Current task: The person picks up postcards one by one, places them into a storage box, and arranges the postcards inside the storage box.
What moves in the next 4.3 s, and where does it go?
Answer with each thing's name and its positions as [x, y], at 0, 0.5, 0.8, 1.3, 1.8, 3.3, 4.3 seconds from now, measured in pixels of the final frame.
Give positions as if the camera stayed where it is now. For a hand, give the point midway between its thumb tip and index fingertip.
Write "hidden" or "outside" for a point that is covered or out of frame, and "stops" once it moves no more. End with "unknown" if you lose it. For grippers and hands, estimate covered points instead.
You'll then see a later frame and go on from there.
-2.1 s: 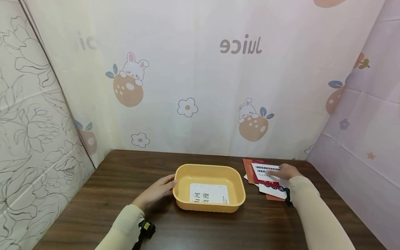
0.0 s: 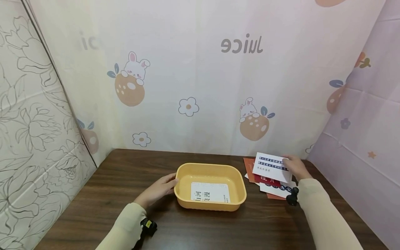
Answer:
white postcard with two blue text rows: [273, 167] [267, 164] [262, 161] [253, 158] [241, 158] [210, 177] [208, 188]
right hand: [290, 159] [284, 155] [277, 152] [269, 148] [257, 149] [222, 166] [220, 179]

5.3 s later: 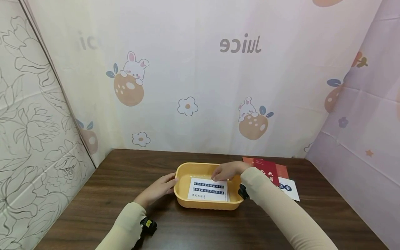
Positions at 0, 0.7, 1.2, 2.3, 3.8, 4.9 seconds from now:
right hand: [218, 182] [221, 180] [231, 172] [271, 166] [277, 171] [277, 172]

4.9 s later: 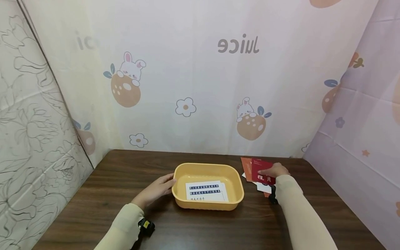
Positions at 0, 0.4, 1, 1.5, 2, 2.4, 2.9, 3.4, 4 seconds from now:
dark red postcard with white characters: [264, 172] [264, 171] [266, 169] [267, 169] [265, 166] [262, 162] [253, 160] [242, 161] [230, 165]
right hand: [275, 172] [277, 170] [280, 167] [282, 164] [281, 157] [273, 151] [263, 147] [251, 146] [235, 150]

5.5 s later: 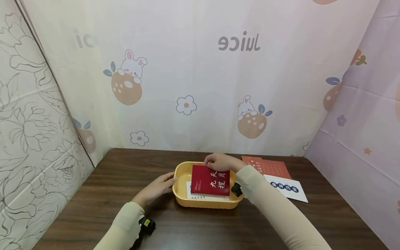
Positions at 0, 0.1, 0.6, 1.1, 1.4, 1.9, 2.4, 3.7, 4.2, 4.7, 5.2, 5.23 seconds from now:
dark red postcard with white characters: [211, 181] [210, 183] [209, 185] [209, 188] [209, 188] [206, 190] stops
right hand: [212, 168] [211, 170] [210, 175] [209, 180] [208, 181] [209, 181] [214, 177] [271, 169] [285, 182] stops

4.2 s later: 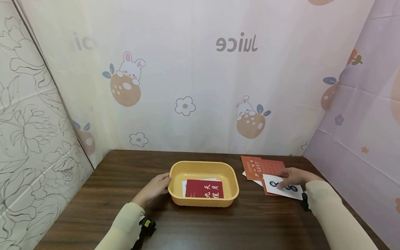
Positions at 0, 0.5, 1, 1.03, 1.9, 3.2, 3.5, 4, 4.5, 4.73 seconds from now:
white postcard with four blue circles: [283, 187] [283, 186] [283, 186] [283, 186] [284, 186] [283, 179] [279, 174] [268, 166] [253, 161] [247, 159]
right hand: [285, 181] [285, 184] [285, 184] [285, 184] [287, 184] [284, 165] [282, 159] [272, 152] [259, 148] [253, 147]

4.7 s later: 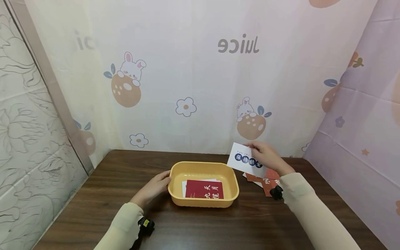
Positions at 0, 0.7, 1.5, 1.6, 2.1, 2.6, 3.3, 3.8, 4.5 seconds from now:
white postcard with four blue circles: [248, 160] [232, 160] [212, 170] [211, 172] [208, 177] [205, 184] [206, 186] stops
right hand: [254, 148] [238, 148] [215, 159] [214, 160] [211, 166] [209, 172] [209, 181] stops

